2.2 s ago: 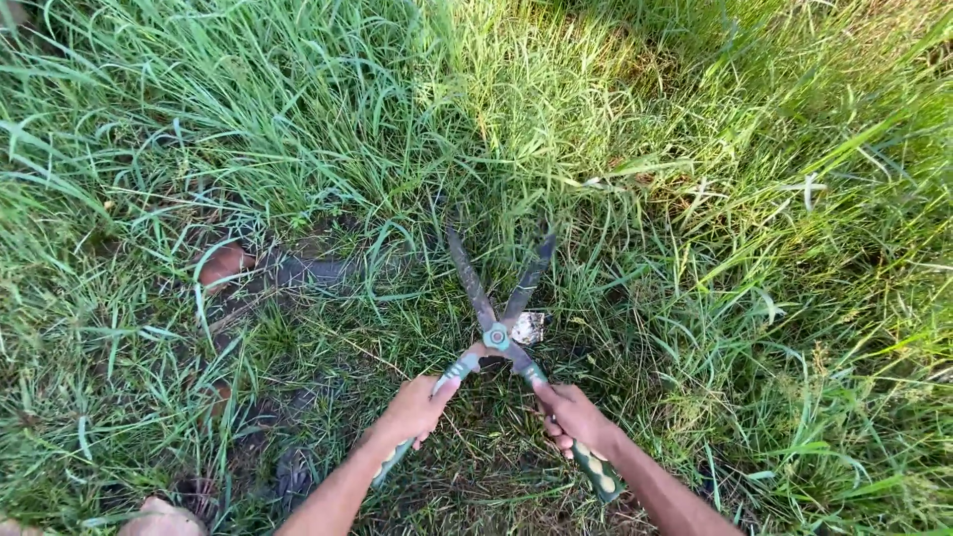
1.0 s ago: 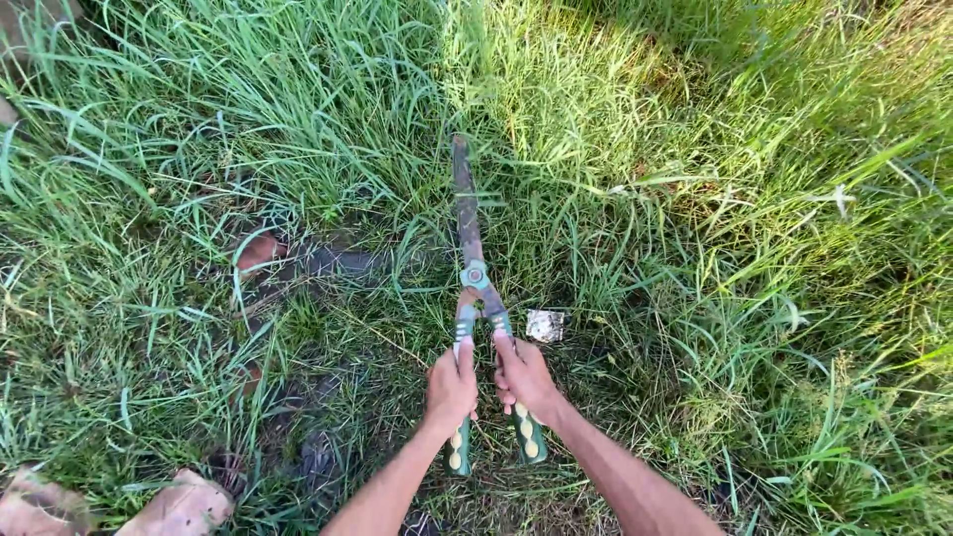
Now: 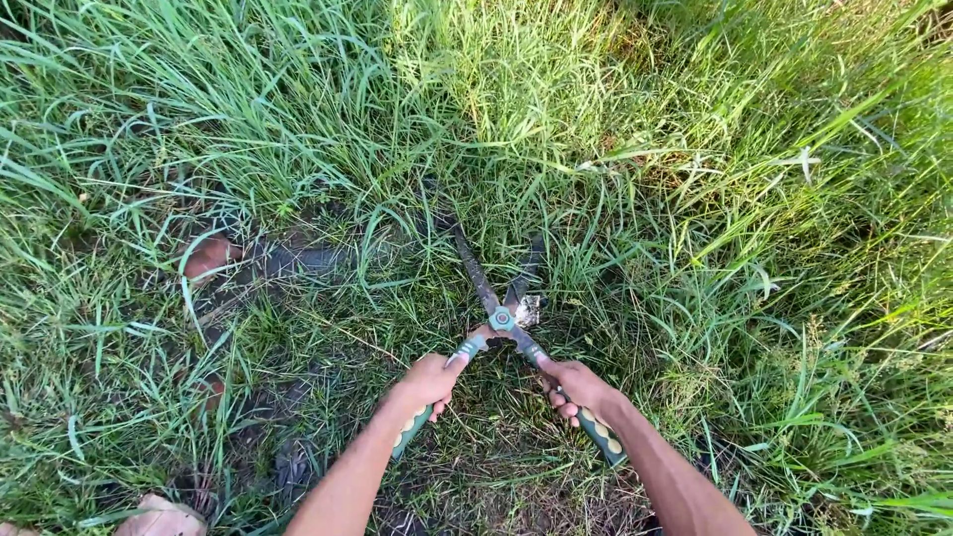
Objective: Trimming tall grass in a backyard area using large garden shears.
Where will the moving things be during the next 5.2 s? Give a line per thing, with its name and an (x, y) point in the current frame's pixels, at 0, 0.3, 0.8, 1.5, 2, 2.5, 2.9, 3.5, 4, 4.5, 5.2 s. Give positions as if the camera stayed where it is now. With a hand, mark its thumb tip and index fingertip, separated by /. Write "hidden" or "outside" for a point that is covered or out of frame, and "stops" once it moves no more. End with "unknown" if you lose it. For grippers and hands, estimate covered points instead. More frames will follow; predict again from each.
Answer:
green-handled garden shears: (502, 319) (480, 301) (484, 301) (504, 318) (483, 303) (493, 306) (494, 312) (456, 270) (490, 295) (493, 306) (488, 294)
left hand: (464, 360)/(455, 390) (466, 356)/(474, 388) (469, 361)/(474, 380) (454, 356)/(447, 381) (471, 357)/(476, 384) (466, 365)/(464, 388) (451, 358)/(447, 381) (446, 339)/(452, 367) (461, 348)/(458, 372) (461, 355)/(461, 386) (473, 360)/(479, 385)
right hand: (539, 360)/(549, 388) (500, 352)/(498, 380) (500, 352)/(499, 379) (549, 360)/(551, 388) (501, 356)/(498, 380) (528, 360)/(536, 386) (533, 352)/(539, 380) (487, 327)/(484, 354) (526, 351)/(515, 370) (524, 348)/(527, 376) (506, 359)/(504, 389)

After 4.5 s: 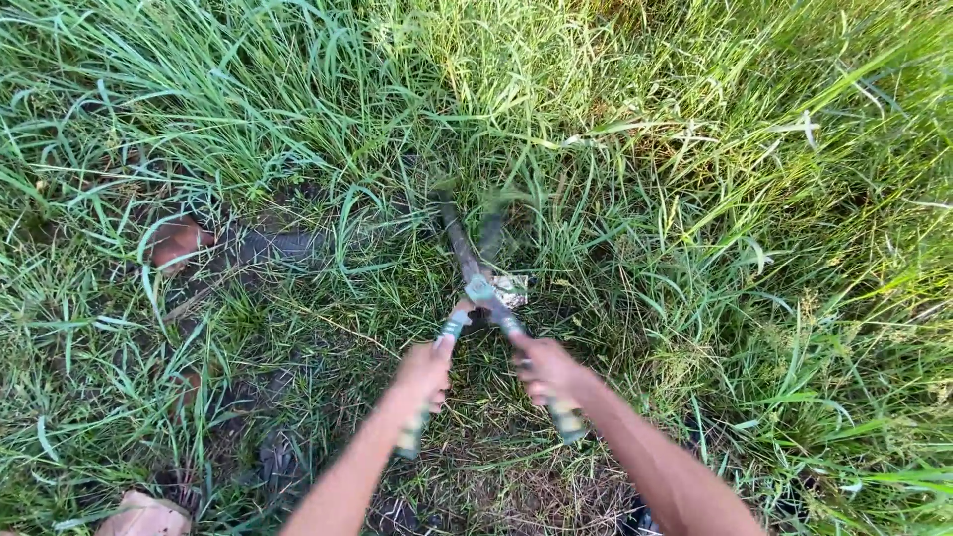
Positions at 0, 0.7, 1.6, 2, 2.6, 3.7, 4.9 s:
green-handled garden shears: (479, 290) (473, 279) (489, 302) (453, 248) (450, 263) (437, 248) (467, 298)
left hand: (448, 341)/(449, 373) (460, 347)/(467, 372) (442, 347)/(435, 370) (451, 308)/(462, 334) (425, 332)/(427, 352) (437, 315)/(446, 336) (431, 358)/(428, 370)
right hand: (513, 332)/(516, 361) (493, 345)/(491, 376) (535, 343)/(547, 373) (482, 297)/(483, 331) (490, 315)/(493, 347) (466, 295)/(470, 328) (511, 348)/(520, 376)

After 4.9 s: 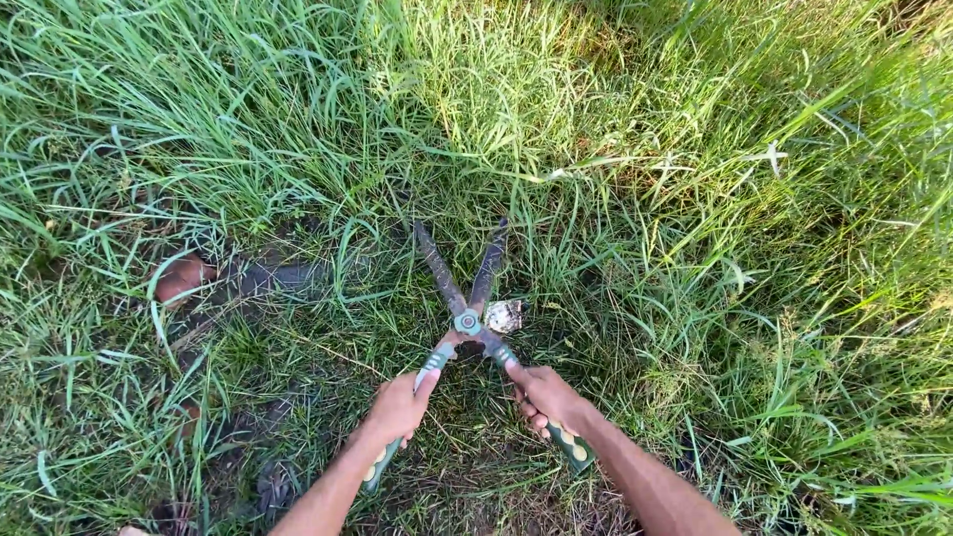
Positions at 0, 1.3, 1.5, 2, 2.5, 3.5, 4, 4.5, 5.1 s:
green-handled garden shears: (468, 322) (432, 277) (454, 309) (475, 305) (462, 298) (473, 309) (428, 278) (428, 281) (483, 305)
left hand: (433, 382)/(430, 393) (431, 349)/(436, 372) (427, 375)/(426, 397) (439, 361)/(435, 382) (452, 354)/(454, 385) (430, 356)/(423, 379) (435, 347)/(450, 367) (431, 347)/(440, 371) (443, 357)/(437, 379)
right hand: (511, 370)/(521, 398) (466, 333)/(474, 368) (500, 355)/(516, 388) (521, 348)/(526, 376) (485, 346)/(484, 381) (522, 344)/(530, 375) (467, 324)/(473, 360) (461, 332)/(467, 365) (533, 348)/(537, 378)

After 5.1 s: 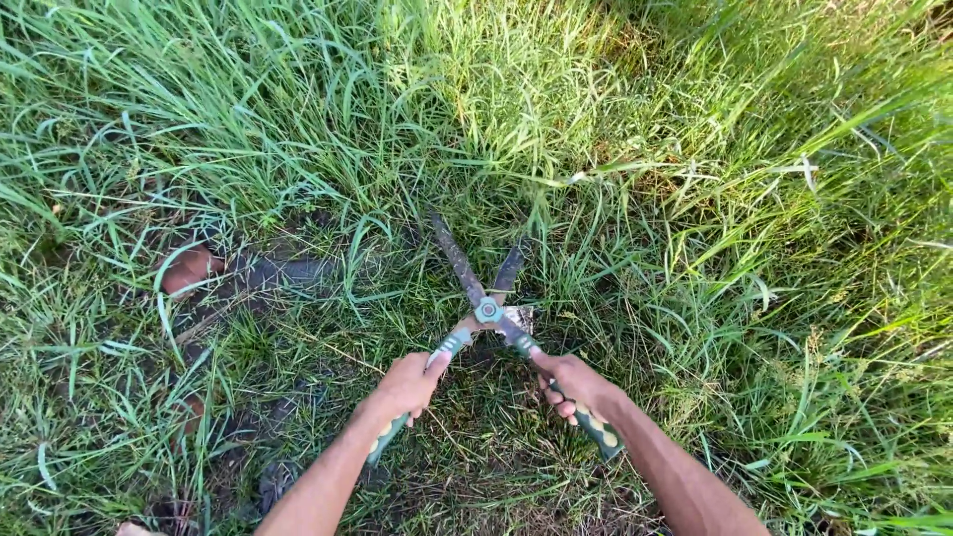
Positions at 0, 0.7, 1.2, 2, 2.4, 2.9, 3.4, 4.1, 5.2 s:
green-handled garden shears: (488, 310) (463, 291) (467, 294) (482, 314) (420, 288) (424, 287) (451, 334) (465, 297) (460, 288)
left hand: (445, 361)/(438, 383) (451, 350)/(457, 379) (454, 356)/(459, 383) (433, 359)/(425, 383) (422, 353)/(437, 386) (422, 356)/(432, 381) (419, 401)/(416, 420) (450, 359)/(460, 382) (446, 351)/(449, 381)
right hand: (538, 356)/(541, 386) (483, 344)/(484, 375) (485, 347)/(484, 381) (535, 353)/(543, 384) (455, 335)/(461, 373) (452, 342)/(458, 378) (498, 381)/(512, 413) (486, 354)/(488, 381) (475, 341)/(473, 377)

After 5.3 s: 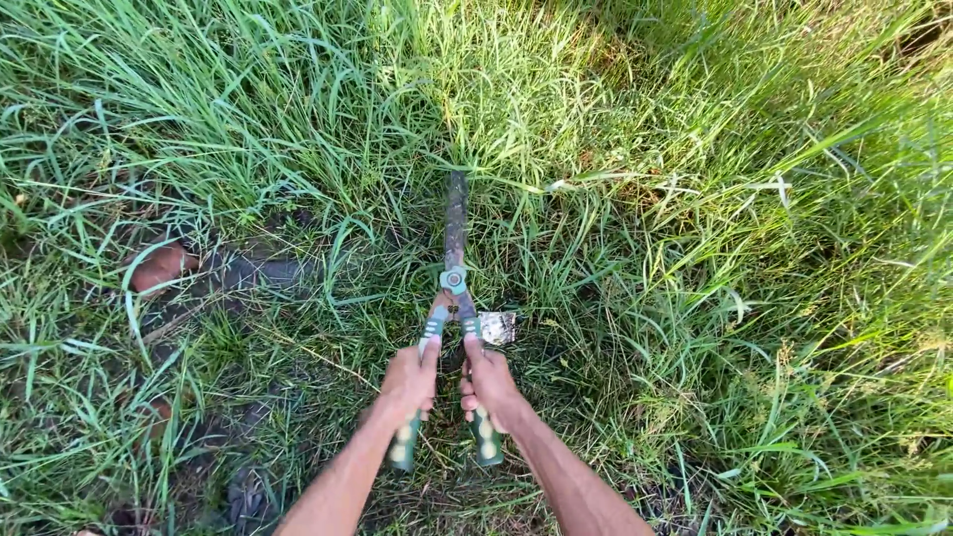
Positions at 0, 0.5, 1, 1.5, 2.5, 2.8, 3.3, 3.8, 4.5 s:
green-handled garden shears: (454, 278) (462, 318) (441, 306) (454, 309) (435, 300) (440, 306) (451, 311) (463, 331) (439, 293)
left hand: (433, 346)/(438, 371) (418, 372)/(410, 398) (434, 363)/(445, 398) (442, 373)/(450, 394) (431, 366)/(438, 386) (434, 368)/(441, 389) (422, 378)/(419, 390) (410, 380)/(409, 388) (431, 355)/(437, 382)
right hand: (470, 339)/(463, 372) (500, 365)/(508, 399) (468, 352)/(471, 388) (476, 367)/(473, 396) (461, 353)/(464, 382) (465, 357)/(467, 389) (489, 361)/(503, 392) (517, 370)/(533, 396) (463, 348)/(465, 378)

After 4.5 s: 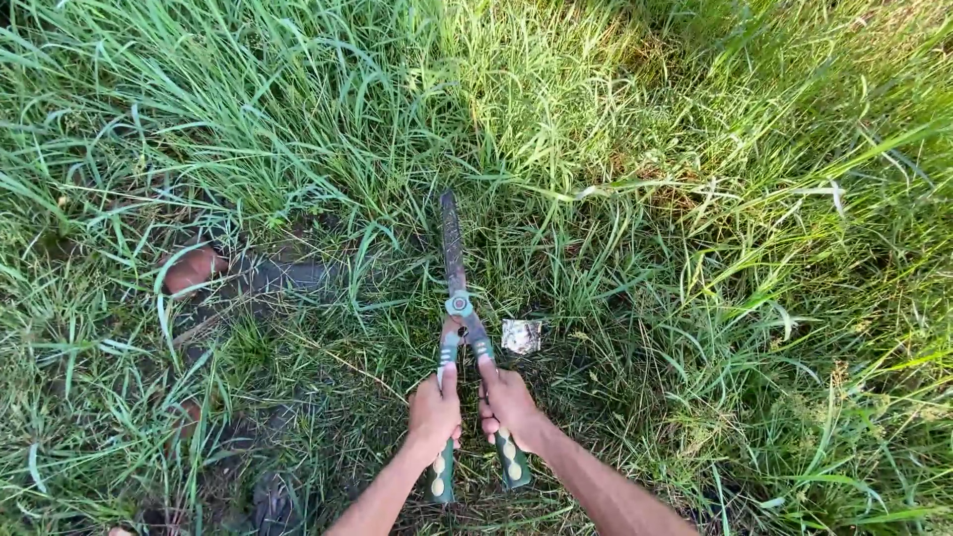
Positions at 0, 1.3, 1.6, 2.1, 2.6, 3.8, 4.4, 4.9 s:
green-handled garden shears: (459, 304) (450, 272) (429, 245) (379, 306) hidden hidden hidden hidden
left hand: (449, 367)/(455, 395) (437, 344)/(441, 374) (419, 327)/(424, 359) (315, 474)/(326, 495) unknown
right hand: (482, 362)/(483, 393) (473, 340)/(474, 379) (458, 317)/(463, 366) (468, 446)/(502, 531) unknown

